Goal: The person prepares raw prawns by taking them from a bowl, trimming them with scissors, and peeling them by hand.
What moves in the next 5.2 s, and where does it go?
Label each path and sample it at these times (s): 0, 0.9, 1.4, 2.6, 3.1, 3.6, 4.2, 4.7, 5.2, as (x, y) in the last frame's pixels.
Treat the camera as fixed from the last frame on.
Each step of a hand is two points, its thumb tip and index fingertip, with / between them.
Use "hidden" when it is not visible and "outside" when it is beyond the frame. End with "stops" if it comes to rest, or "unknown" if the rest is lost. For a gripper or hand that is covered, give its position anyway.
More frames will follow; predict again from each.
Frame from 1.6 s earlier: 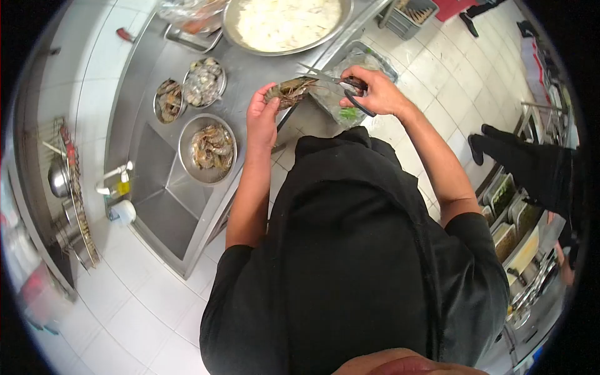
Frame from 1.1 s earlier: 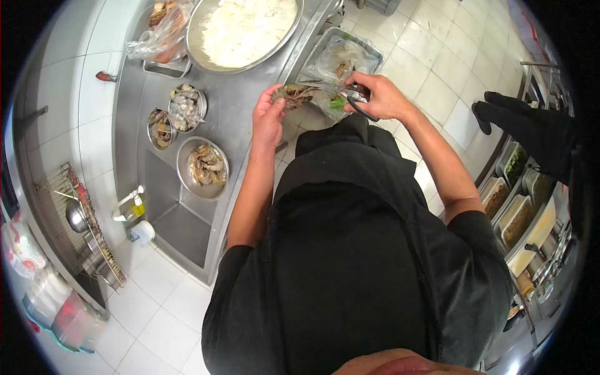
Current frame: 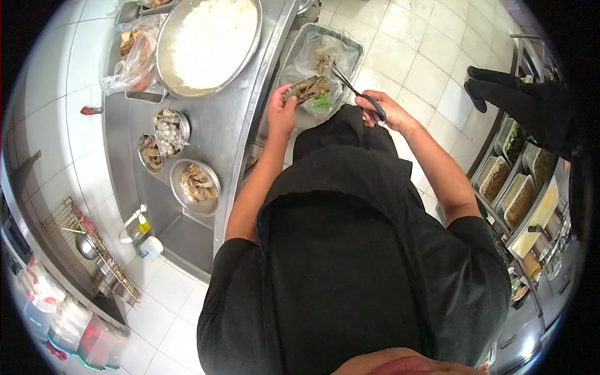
black-handled kitchen scissors: (358, 94) (326, 89) (332, 86) (337, 89) (330, 90) (325, 97) (328, 93) (338, 102) (313, 117)
large dark whole prawn: (302, 89) (286, 87) (288, 86) (280, 76) (286, 80) (279, 82) (273, 83) (200, 131) (138, 172)
left hand: (296, 97)/(292, 85) (283, 97)/(277, 84) (284, 96)/(279, 83) (273, 84)/(267, 74) (278, 87)/(273, 75) (273, 87)/(268, 77) (265, 89)/(260, 79) (191, 138)/(186, 133) (137, 177)/(135, 179)
right hand: (356, 99)/(360, 107) (321, 89)/(329, 101) (326, 89)/(335, 97) (331, 93)/(338, 103) (333, 101)/(342, 91) (328, 112)/(340, 98) (339, 104)/(344, 94) (334, 113)/(345, 109) (305, 129)/(314, 124)

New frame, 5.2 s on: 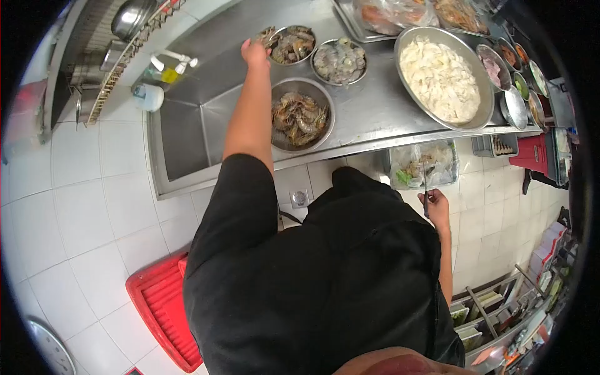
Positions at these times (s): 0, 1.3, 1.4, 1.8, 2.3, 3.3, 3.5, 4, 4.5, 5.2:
black-handled kitchen scissors: (426, 193) (377, 110) stops
raw grey prawn: hidden hidden hidden (289, 100) (356, 118) (413, 156) (417, 159) (412, 155) (416, 155) (423, 152)
left hand: (261, 40)/(252, 37) (253, 138)/(251, 132) (252, 141)/(249, 134) (248, 147)/(245, 139) (347, 123)/(350, 110) (407, 154)/(408, 152) (413, 158)/(414, 157) (413, 157)/(415, 158) (411, 154)/(416, 151) (423, 155)/(420, 146)
right hand: (420, 195)/(427, 199) (287, 105)/(277, 99) (289, 107)/(280, 102) (290, 99)/(292, 95) (358, 125)/(357, 120) (440, 173)/(444, 159) (436, 168)/(438, 154) (416, 161)/(418, 158) (421, 156)/(416, 151) (432, 156)/(430, 151)

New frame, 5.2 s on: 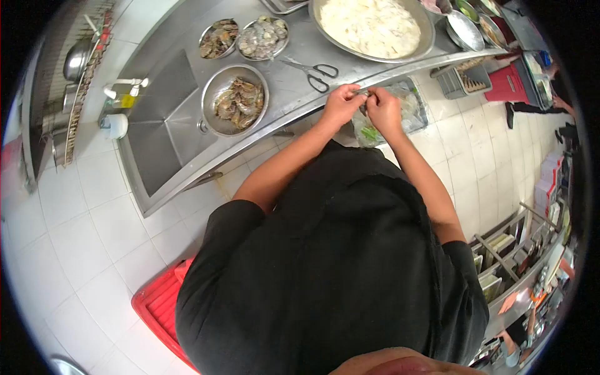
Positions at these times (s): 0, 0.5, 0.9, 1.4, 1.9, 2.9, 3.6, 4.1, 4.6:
raw grey prawn: (364, 94) (365, 94) (364, 94) (360, 96) (366, 98) (356, 99) (253, 33) (243, 37) hidden
left hand: (364, 97)/(360, 89) (359, 102)/(359, 90) (356, 100)/(358, 87) (357, 102)/(363, 88) (360, 108)/(366, 93) (350, 107)/(356, 92) (252, 35)/(247, 26) (244, 43)/(233, 30) (199, 116)/(198, 111)
right hand: (373, 94)/(371, 90) (384, 98)/(380, 93) (397, 102)/(395, 95) (370, 103)/(369, 100) (379, 93)/(379, 95) (373, 98)/(373, 96) (385, 117)/(386, 114) (310, 90)/(309, 88) (239, 141)/(233, 124)

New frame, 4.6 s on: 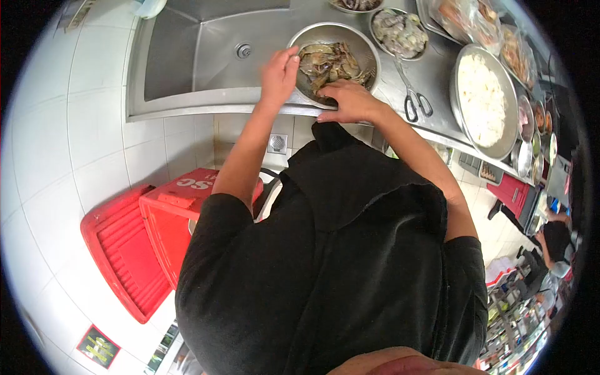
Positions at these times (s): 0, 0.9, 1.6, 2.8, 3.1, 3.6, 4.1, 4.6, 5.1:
raw grey prawn: (324, 97) (406, 92) (465, 169) (445, 159) (441, 147) (442, 148) (449, 155) (445, 151) (441, 151)
left hand: (297, 58)/(296, 50) (400, 92)/(405, 81) (464, 166)/(464, 163) (445, 157)/(445, 160) (441, 145)/(441, 146) (438, 148)/(441, 146) (447, 156)/(447, 144) (440, 153)/(443, 139) (438, 152)/(443, 140)
right hand: (323, 116)/(322, 91) (404, 101)/(401, 94) (467, 180)/(469, 180) (449, 163)/(451, 160) (447, 150)/(449, 141) (444, 155)/(441, 144) (455, 162)/(455, 156) (454, 163)/(452, 157) (456, 169)/(460, 160)

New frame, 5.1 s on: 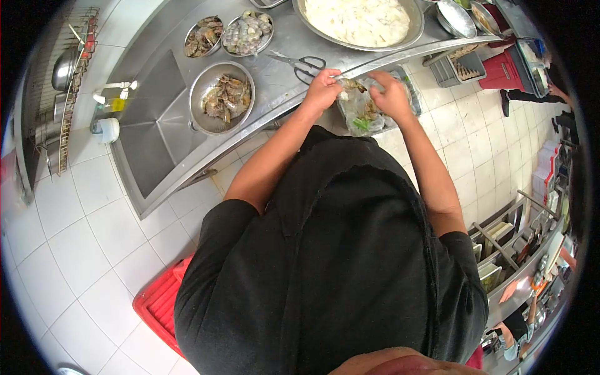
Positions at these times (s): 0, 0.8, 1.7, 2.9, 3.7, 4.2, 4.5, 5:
raw grey prawn: (346, 84) (342, 91) (337, 90) (222, 31) hidden hidden hidden hidden
raw grey prawn: hidden hidden hidden hidden (227, 124) (216, 105) (257, 90) (334, 89)
left hand: (342, 87)/(341, 74) (338, 98)/(344, 78) (336, 90)/(340, 77) (181, 126)/(176, 121) (196, 125)/(188, 117) (213, 116)/(201, 107) (253, 95)/(250, 85) (329, 88)/(332, 87)
right hand: (373, 86)/(370, 74) (354, 91)/(352, 90) (376, 84)/(376, 79) (226, 43)/(220, 33) (236, 133)/(235, 122) (227, 106)/(221, 99) (262, 95)/(264, 95) (348, 92)/(346, 88)

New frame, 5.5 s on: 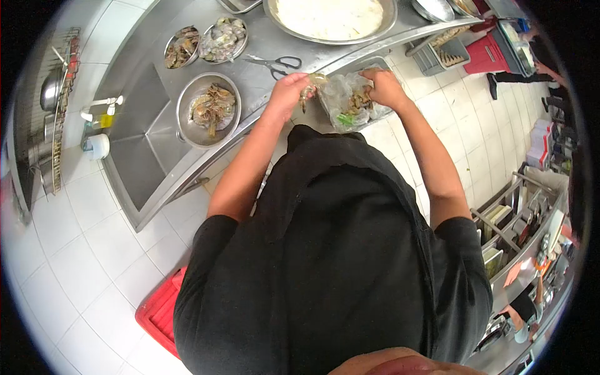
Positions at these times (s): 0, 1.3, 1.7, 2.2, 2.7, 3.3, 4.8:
raw grey prawn: (313, 82) (312, 82) (313, 74) (318, 77) (320, 81) (312, 81) (188, 39)
left hand: (309, 79)/(313, 78) (300, 80)/(309, 76) (310, 78)/(309, 72) (310, 85)/(309, 74) (316, 86)/(319, 71) (309, 89)/(314, 73) (203, 113)/(193, 101)
right hand: (370, 85)/(363, 73) (316, 84)/(309, 84) (320, 76)/(322, 72) (337, 75)/(339, 72) (335, 80)/(333, 74) (324, 83)/(323, 82) (205, 39)/(191, 36)

